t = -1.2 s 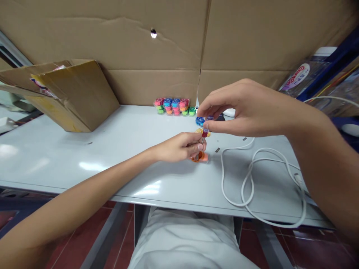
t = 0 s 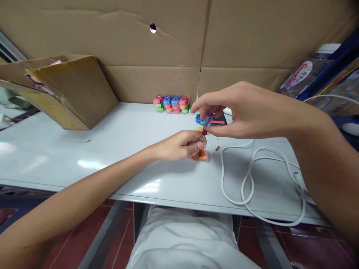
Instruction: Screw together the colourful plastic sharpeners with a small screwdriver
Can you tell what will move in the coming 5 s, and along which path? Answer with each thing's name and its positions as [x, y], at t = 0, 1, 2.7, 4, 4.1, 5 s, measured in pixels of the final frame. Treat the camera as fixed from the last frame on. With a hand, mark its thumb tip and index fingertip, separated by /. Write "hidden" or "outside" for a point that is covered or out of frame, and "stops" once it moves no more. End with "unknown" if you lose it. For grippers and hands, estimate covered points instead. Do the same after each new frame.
small purple-handled screwdriver: [206, 128] [205, 129] hidden [227, 119] [227, 117] [209, 146]
orange plastic sharpener: [200, 155] [199, 156] [197, 155] [197, 144] [197, 143] [185, 139]
left hand: [206, 145]/[201, 150] [208, 145]/[202, 150] [206, 149]/[204, 145] [196, 138]/[198, 144] [196, 136]/[197, 142] [183, 143]/[181, 142]

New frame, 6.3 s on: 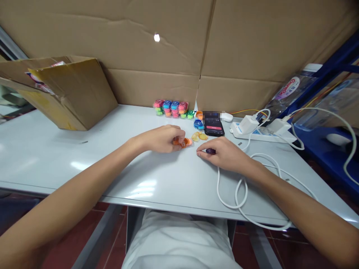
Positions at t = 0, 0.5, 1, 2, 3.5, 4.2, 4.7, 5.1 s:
small purple-handled screwdriver: [209, 151] [226, 139] [226, 139] [224, 143] [228, 139] [209, 152] [206, 151] [206, 151]
orange plastic sharpener: [183, 142] [183, 142] [184, 141] [184, 142] [181, 136] [179, 130] [185, 117] [199, 110]
small metal sharpener blade: [197, 155] [215, 149] [215, 149] hidden hidden hidden hidden hidden
left hand: [183, 148]/[178, 147] [184, 147]/[180, 147] [183, 147]/[180, 147] [180, 147]/[178, 147] [180, 139]/[177, 136] [175, 132]/[176, 132] [185, 130]/[180, 124] [202, 115]/[195, 111]
right hand: [201, 154]/[198, 157] [218, 146]/[216, 148] [216, 146]/[215, 146] [218, 150]/[218, 151] [225, 145]/[221, 145] [208, 154]/[207, 158] stops

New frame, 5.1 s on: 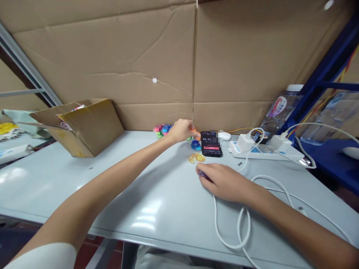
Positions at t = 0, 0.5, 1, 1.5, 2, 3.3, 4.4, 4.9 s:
small purple-handled screwdriver: [203, 174] [203, 175] [202, 178] [203, 177] [204, 179] [203, 175] [208, 161] [206, 159]
green plastic sharpener: [188, 136] [188, 136] [188, 136] [190, 138] [179, 151] [187, 174] [184, 174] [190, 182]
right hand: [204, 177]/[206, 180] [203, 177]/[205, 181] [204, 179]/[205, 184] [204, 181]/[205, 184] [204, 182]/[207, 186] [200, 178]/[195, 177] [200, 162]/[196, 156] [201, 161]/[205, 137]

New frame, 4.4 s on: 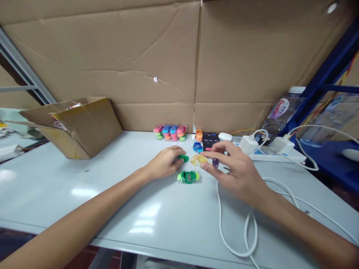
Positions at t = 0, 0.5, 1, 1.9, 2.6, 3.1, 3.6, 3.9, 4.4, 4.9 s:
small purple-handled screwdriver: [214, 163] [213, 161] [201, 161] [201, 161] [204, 159] [203, 161] [203, 167] [205, 167] [205, 170] [208, 172]
green plastic sharpener: [188, 177] [196, 185] [195, 187] [195, 188] [197, 188] [196, 189] [198, 192] [199, 192] [202, 197] [204, 199]
left hand: [182, 159]/[188, 157] [193, 180]/[199, 182] [200, 181]/[200, 184] [200, 180]/[199, 185] [200, 181]/[198, 186] [200, 183]/[199, 187] [207, 210]/[205, 194] [205, 207]/[205, 195] [207, 186]/[206, 190] [207, 188]/[203, 192]
right hand: [206, 165]/[201, 158] [207, 163]/[211, 138] [204, 169]/[205, 140] [204, 171]/[199, 144] [205, 167]/[203, 144] [204, 169]/[201, 145] [203, 173]/[200, 154] [207, 173]/[198, 157] [205, 169]/[199, 158] [214, 167]/[205, 162]

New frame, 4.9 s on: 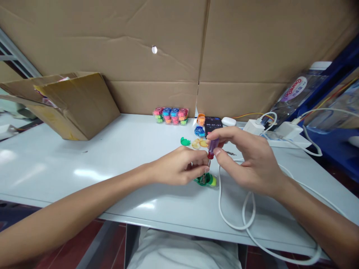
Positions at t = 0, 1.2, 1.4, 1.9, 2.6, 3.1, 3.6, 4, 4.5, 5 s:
left hand: [208, 170]/[204, 174] [204, 169]/[204, 175] [206, 168]/[203, 175] [209, 171]/[198, 174] [190, 181]/[205, 177] [208, 168]/[209, 172] [205, 168]/[206, 174] [203, 165]/[201, 172] [208, 168]/[201, 171] [204, 169]/[200, 173]
right hand: [217, 148]/[209, 142] [219, 152]/[213, 140] [218, 152]/[212, 132] [208, 149]/[205, 141] [208, 155]/[207, 141] [211, 154]/[205, 135] [209, 181]/[203, 167] [203, 169]/[199, 148] [211, 152]/[208, 136] [209, 153]/[204, 132]

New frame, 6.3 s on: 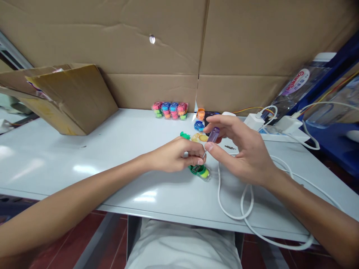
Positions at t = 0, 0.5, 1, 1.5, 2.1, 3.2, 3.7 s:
left hand: [204, 162]/[201, 167] [206, 163]/[202, 165] [208, 164]/[198, 165] [210, 166]/[199, 165] [206, 162]/[200, 165] [201, 161]/[200, 165] [203, 163]/[198, 166]
right hand: [208, 147]/[206, 122] [207, 146]/[209, 122] [210, 145]/[222, 133] [207, 146]/[213, 128] [207, 148]/[209, 127] [208, 147]/[202, 122] [209, 144]/[198, 124]

